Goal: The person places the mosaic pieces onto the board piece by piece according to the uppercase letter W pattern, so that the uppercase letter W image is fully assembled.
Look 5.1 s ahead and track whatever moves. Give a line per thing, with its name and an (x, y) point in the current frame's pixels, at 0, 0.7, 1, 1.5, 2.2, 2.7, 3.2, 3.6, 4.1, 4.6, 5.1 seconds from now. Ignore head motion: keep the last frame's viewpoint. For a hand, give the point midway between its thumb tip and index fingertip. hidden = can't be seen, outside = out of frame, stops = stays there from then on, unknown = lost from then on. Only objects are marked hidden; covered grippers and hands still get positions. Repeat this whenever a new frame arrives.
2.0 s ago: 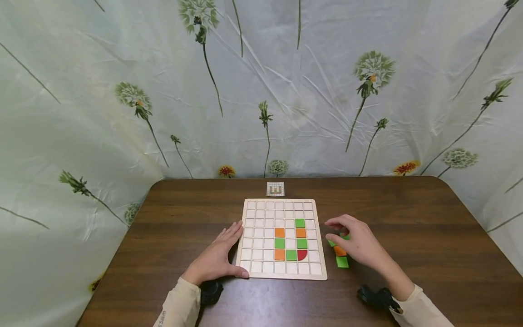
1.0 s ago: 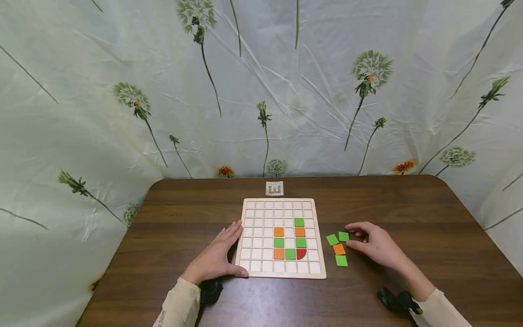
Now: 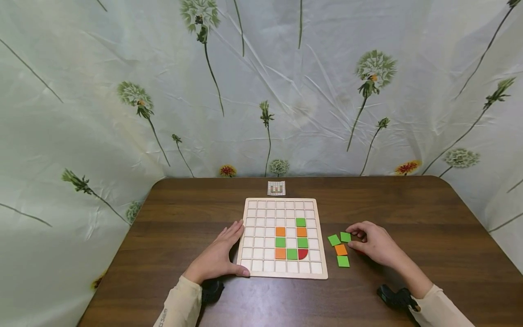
green square tile: (346, 237) (345, 234) (338, 233) (324, 235) (303, 242) (288, 247) (276, 251) (272, 252) stops
right hand: (346, 242) (346, 237) (340, 237) (325, 239) (303, 246) (287, 250) (276, 254) (271, 255) (270, 255) (270, 256) (280, 253)

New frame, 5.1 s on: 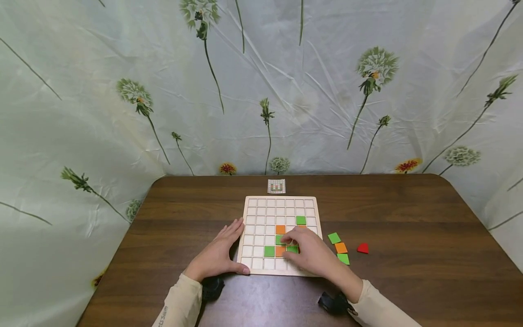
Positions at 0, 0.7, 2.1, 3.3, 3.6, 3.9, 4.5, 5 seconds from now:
red quarter-circle tile: (363, 248) hidden (363, 248) (359, 245) (348, 244) (331, 241) (304, 242) (285, 244)
right hand: (280, 251) (323, 243) (359, 252) (354, 250) (344, 248) (327, 245) (301, 245) (282, 247)

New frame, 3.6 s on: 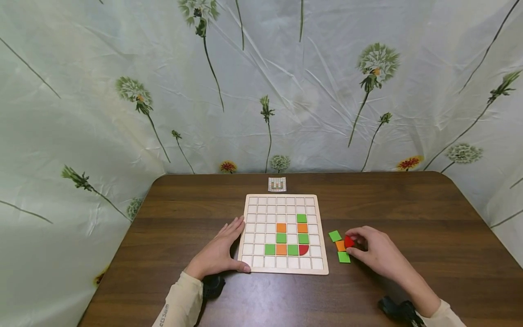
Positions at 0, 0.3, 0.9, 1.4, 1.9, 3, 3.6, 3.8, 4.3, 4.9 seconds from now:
red quarter-circle tile: (349, 242) (331, 239) (305, 240) (286, 242) (270, 244) (260, 246) stops
right hand: (345, 245) (328, 243) (302, 243) (283, 245) (267, 247) (256, 250) (256, 249) (256, 250) (258, 251) (260, 249)

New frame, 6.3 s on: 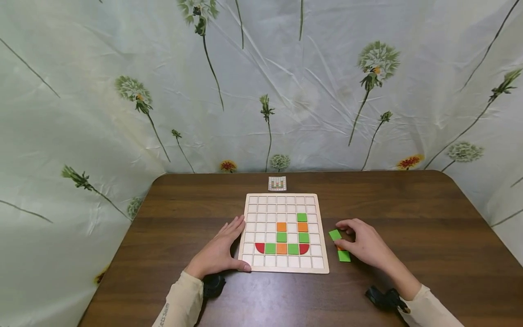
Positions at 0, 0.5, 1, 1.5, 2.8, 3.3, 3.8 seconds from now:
green square tile: (335, 235) (335, 235) (333, 235) (331, 234) (314, 228) (293, 228) (276, 230)
right hand: (334, 236) (333, 238) (332, 238) (331, 238) (314, 232) (293, 233) (275, 235)

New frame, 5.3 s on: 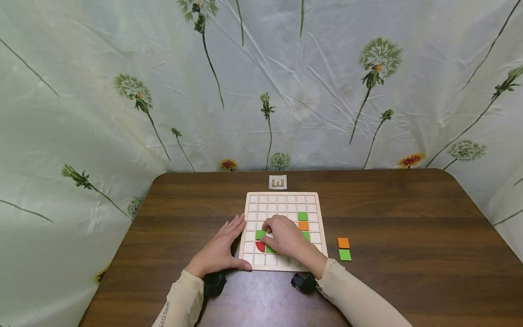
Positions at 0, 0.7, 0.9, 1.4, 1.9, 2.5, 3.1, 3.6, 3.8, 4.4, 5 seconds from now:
right hand: (260, 238) (261, 237) (265, 232) (309, 224) (338, 232) (343, 252) (345, 257) (345, 246) (345, 243) (343, 243) (343, 239)

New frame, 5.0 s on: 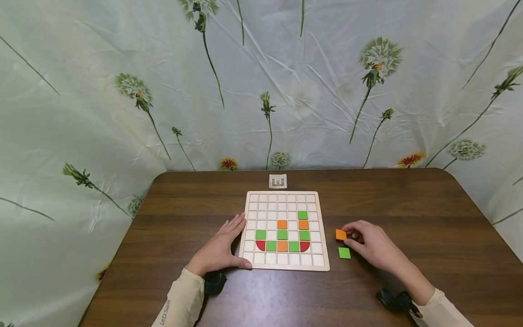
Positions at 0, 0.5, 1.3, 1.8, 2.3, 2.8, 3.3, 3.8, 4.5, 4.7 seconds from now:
orange square tile: (341, 234) (328, 230) (293, 224) (275, 222) (266, 221) (262, 223) stops
right hand: (343, 238) (330, 234) (294, 227) (274, 225) (265, 224) (263, 225) (262, 224) (262, 224) (280, 218) (298, 220)

